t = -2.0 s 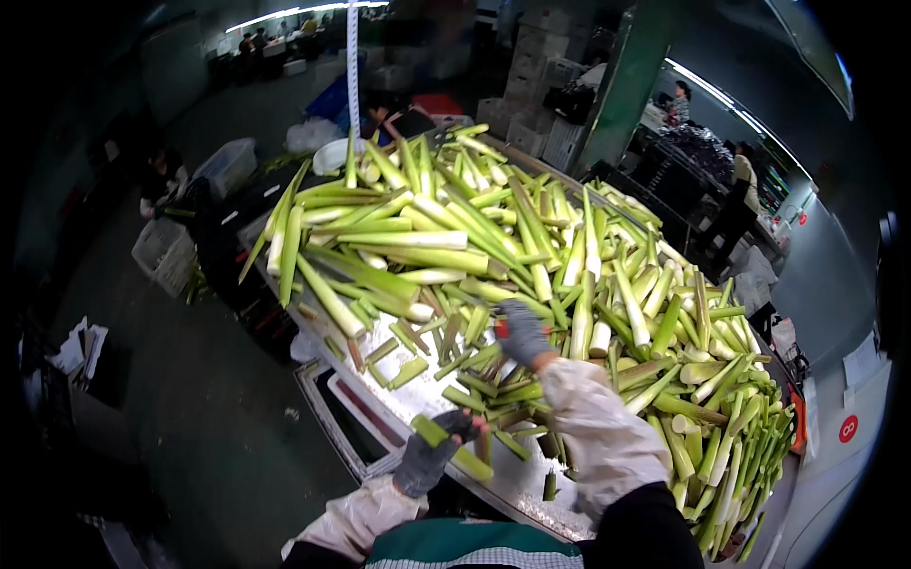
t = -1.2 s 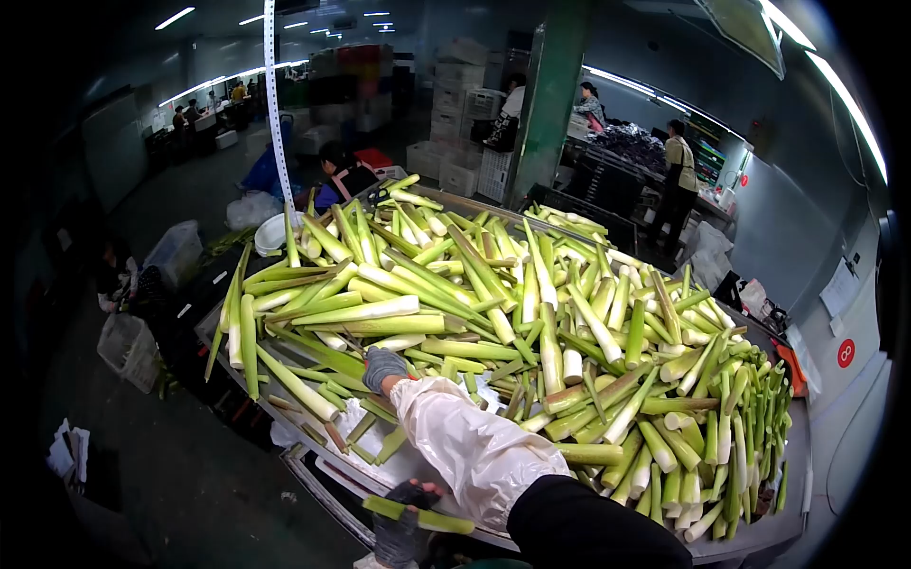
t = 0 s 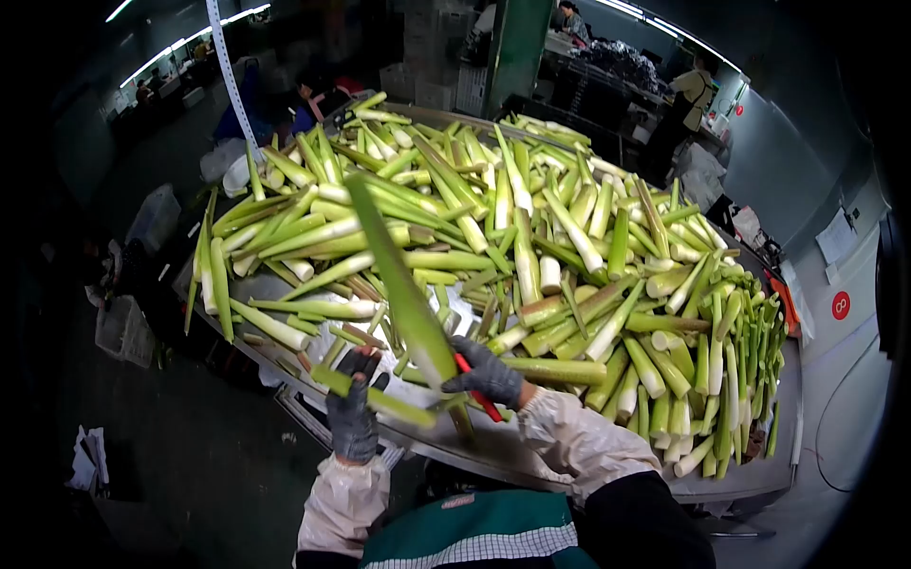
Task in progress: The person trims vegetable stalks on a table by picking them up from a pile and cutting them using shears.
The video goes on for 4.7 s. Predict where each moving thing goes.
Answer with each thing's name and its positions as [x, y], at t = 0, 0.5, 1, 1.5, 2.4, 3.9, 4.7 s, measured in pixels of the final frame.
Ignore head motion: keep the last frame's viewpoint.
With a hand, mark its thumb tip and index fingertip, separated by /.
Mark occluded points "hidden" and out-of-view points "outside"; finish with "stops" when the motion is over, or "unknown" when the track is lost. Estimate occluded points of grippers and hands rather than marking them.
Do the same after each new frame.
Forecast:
red-handled shears: [471, 380] [532, 422] [545, 435] [541, 448] [595, 439] [599, 436] [589, 400]
short green stalk piece: [373, 397] [486, 410] [515, 428] [510, 431] [520, 435] stops
thick green stalk: [404, 292] [500, 351] [566, 410] [543, 425] [553, 425] [562, 426] [543, 432]
left hand: [361, 375]/[355, 351] [507, 399]/[501, 382] [535, 441]/[538, 409] [531, 450]/[538, 414] [535, 447]/[540, 420] [537, 449]/[543, 430] [536, 446]/[540, 419]
right hand: [444, 389]/[441, 344] [510, 431]/[522, 395] [519, 442]/[536, 414] [519, 445]/[532, 415] [617, 459]/[605, 427] [599, 450]/[592, 433] [600, 426]/[593, 398]

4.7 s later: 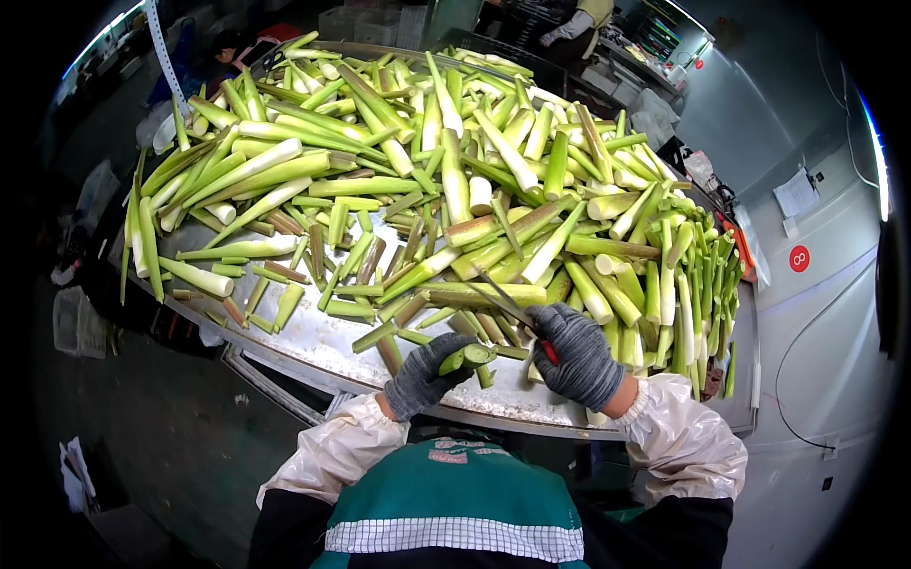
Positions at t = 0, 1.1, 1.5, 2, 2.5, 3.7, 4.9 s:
red-handled shears: [524, 317] [699, 194] [655, 154] [274, 229] [309, 247] [476, 368] [543, 314]
short green stalk piece: [453, 363] [403, 331] [361, 334] [283, 379] [261, 362] [451, 342] [486, 359]
slender green stalk: [246, 249] [246, 249] [246, 249] [246, 249] [253, 227] [441, 271] [518, 329]
left hand: [470, 373]/[472, 342] [426, 323]/[421, 285] [378, 322]/[375, 287] [286, 369]/[287, 333] [250, 350]/[252, 319] [472, 336]/[465, 313] [491, 365]/[496, 331]
right hand: [539, 348]/[527, 314] [701, 194]/[703, 186] [653, 171]/[653, 157] [269, 254]/[265, 244] [280, 265]/[289, 238] [453, 381]/[466, 350] [516, 347]/[523, 314]

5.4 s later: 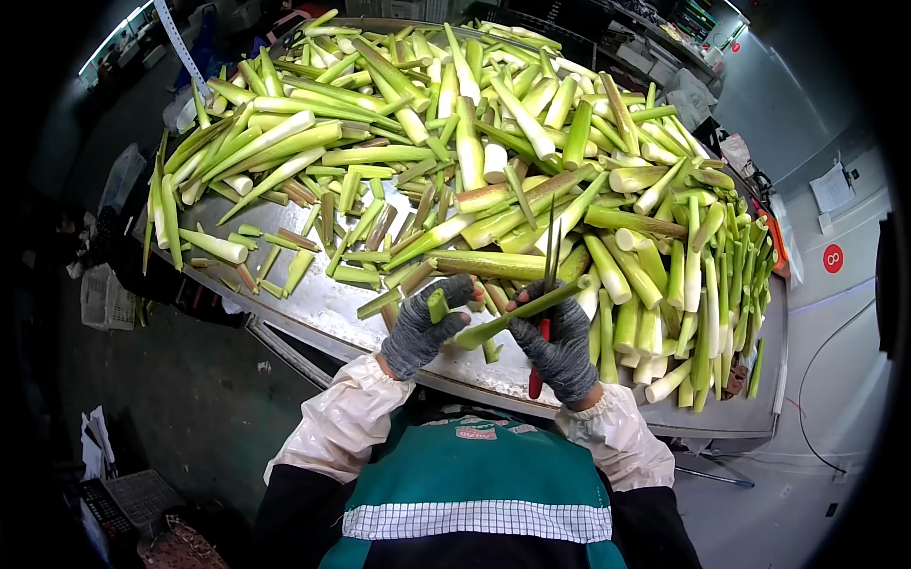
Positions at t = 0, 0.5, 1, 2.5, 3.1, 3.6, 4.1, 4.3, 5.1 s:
red-handled shears: [547, 306] [516, 310] [546, 344] [520, 297] [460, 296] [774, 145] [670, 138] [563, 109] [217, 240]
short green stalk piece: [440, 313] [458, 319] [451, 316] [465, 318] [451, 317] [425, 288] [385, 287] [361, 301] [220, 369]
slender green stalk: [515, 314] [504, 307] [475, 297] [500, 291] [461, 301] [701, 132] hidden hidden hidden
left hand: [469, 318]/[468, 278] [483, 341]/[492, 305] [478, 338]/[482, 314] [486, 341]/[497, 320] [470, 339]/[476, 310] [444, 289]/[460, 264] [401, 279]/[419, 257] [374, 292]/[389, 263] [213, 365]/[221, 335]
right hand: [509, 324]/[523, 298] [484, 329]/[494, 301] [521, 357]/[527, 323] [554, 286]/[515, 276] [475, 338]/[466, 290] [755, 143]/[762, 132] [678, 148]/[673, 140] [564, 112]/[554, 90] [227, 251]/[226, 233]

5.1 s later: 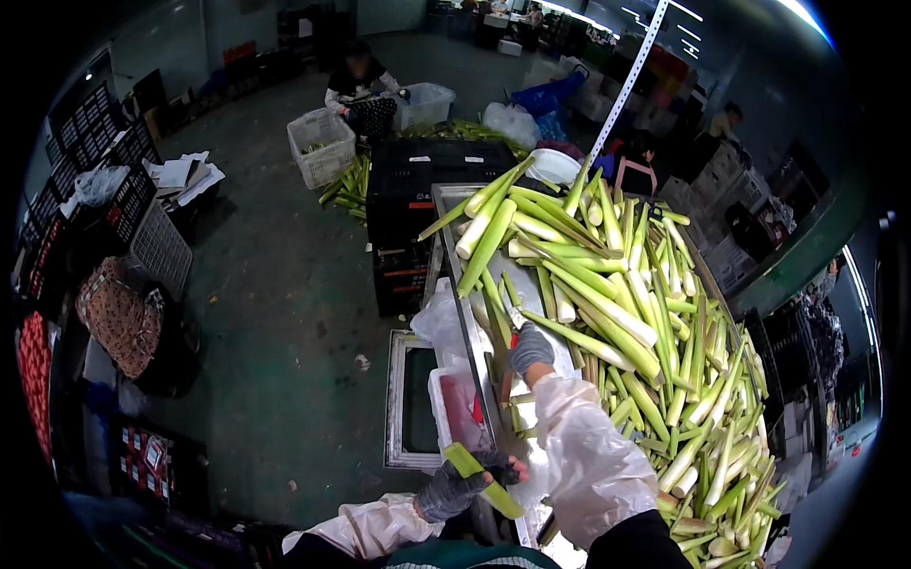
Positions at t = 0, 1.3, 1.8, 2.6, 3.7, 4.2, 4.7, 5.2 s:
red-handled shears: [515, 327] outside [593, 568] outside [632, 565] hidden [766, 538] [730, 422]
short green stalk piece: [483, 479] [618, 548] [610, 558] [596, 568] [592, 559] [623, 539] [628, 527] [622, 521]
tapered white-based stalk: [498, 313] [614, 519] [594, 540] outside [572, 528] [778, 550] hidden hidden
left hand: [487, 477]/[509, 458] [624, 561]/[629, 549] outside/[626, 559] outside outside/[601, 564] [630, 553]/[643, 539] [635, 542]/[648, 527] [632, 532]/[641, 523]
right hand: [515, 346]/[525, 331] outside/[609, 556] [577, 565]/[603, 554] outside outside/[637, 567] unknown

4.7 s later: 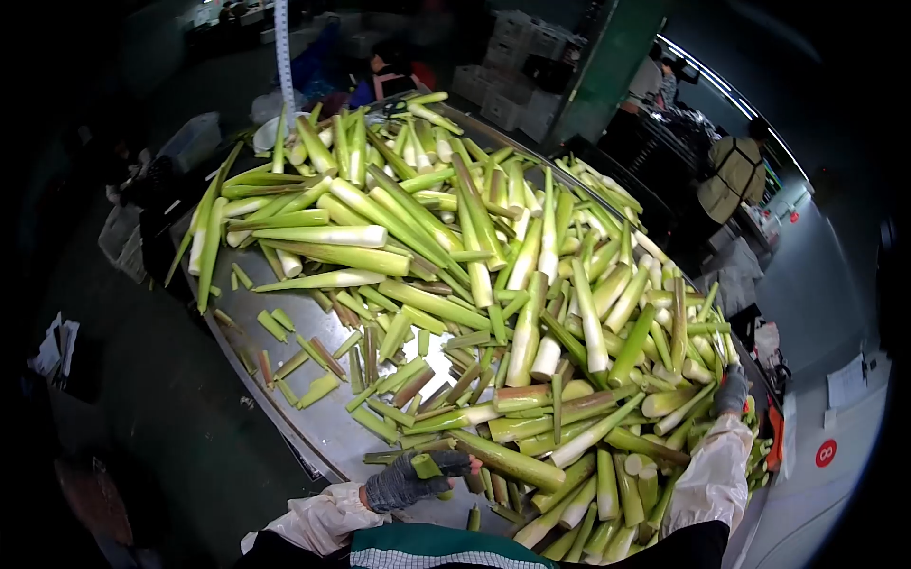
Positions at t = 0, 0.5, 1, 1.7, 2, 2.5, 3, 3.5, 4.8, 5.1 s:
red-handled shears: [729, 363] [557, 267] [494, 229] [483, 501] [472, 521] [531, 523] [512, 523] [545, 543] [515, 519] [516, 524]
short green stalk piece: [430, 471] [409, 468] [417, 472] [429, 477] [443, 502] [469, 513] [459, 515] stops
brown-tipped green stalk: [478, 211] [478, 211] [474, 205] [457, 436] [461, 476] [510, 517] [494, 523] [485, 526] [486, 517] [492, 519]
left hand: [452, 487]/[471, 458] [423, 481]/[451, 458] [419, 456]/[436, 438] [448, 474]/[452, 449] [466, 505]/[464, 495] [479, 531]/[491, 509] [468, 536]/[485, 517] [456, 538]/[479, 516] [459, 527]/[480, 512] [464, 533]/[481, 514]
right hand: [729, 381]/[730, 367] [545, 272]/[553, 252] [487, 238]/[495, 234] [453, 511]/[481, 482] [447, 524]/[480, 500] [495, 540]/[526, 502] [476, 539]/[502, 511] [517, 556]/[533, 532] [541, 521]/[522, 510] [544, 529]/[526, 514]

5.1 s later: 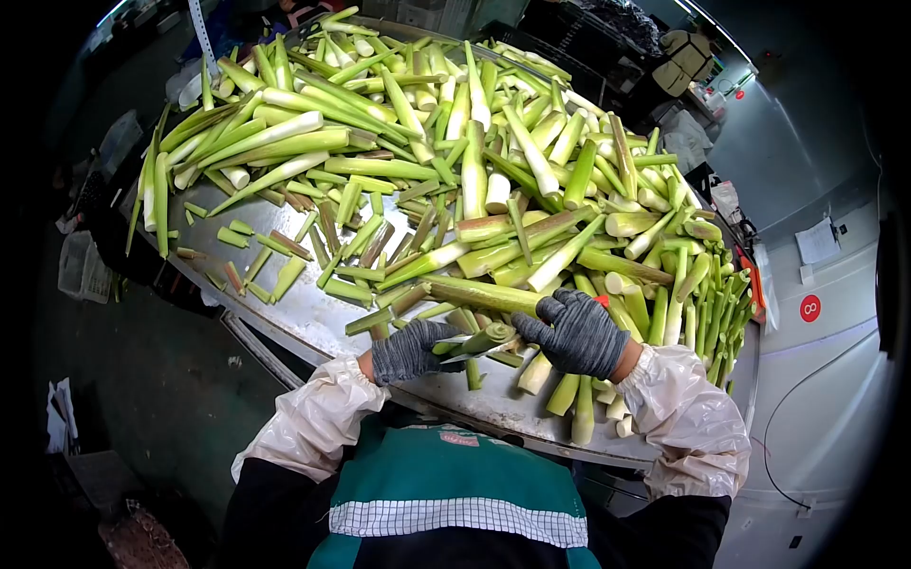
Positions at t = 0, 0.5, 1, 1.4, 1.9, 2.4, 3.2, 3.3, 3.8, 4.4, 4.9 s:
red-handled shears: [510, 337] [513, 338] [525, 308] [481, 341] [778, 197] [690, 182] [399, 95] [406, 99] [411, 114] [559, 202] [506, 372]
short green stalk piece: [447, 346] [448, 348] [454, 344] [449, 345] [431, 314] [434, 303] [407, 309] [409, 310] [414, 320] [421, 333] [428, 324]
brown-tipped green stalk: [484, 339] [484, 344] [479, 347] [469, 335] [723, 180] hidden hidden hidden hidden hidden hidden
pale green stalk: [406, 117] [406, 117] [406, 117] [406, 117] [406, 117] [406, 117] hidden hidden hidden [544, 141] [506, 318]
left hand: [461, 367]/[472, 344] [460, 369]/[475, 345] [466, 371]/[485, 345] [464, 368]/[479, 347] [458, 329]/[468, 305] [461, 317]/[472, 295] [431, 315]/[446, 300] [430, 314]/[445, 297] [434, 338]/[444, 320] [447, 347]/[460, 325] [451, 335]/[461, 309]
right hand: [541, 338]/[516, 320] [533, 336]/[504, 315] [547, 320]/[530, 289] [483, 361]/[481, 323] [757, 194]/[769, 184] [693, 194]/[695, 184] [399, 112]/[408, 106] [404, 114]/[413, 110] [405, 124]/[415, 118] [533, 181]/[547, 159] [476, 369]/[499, 336]

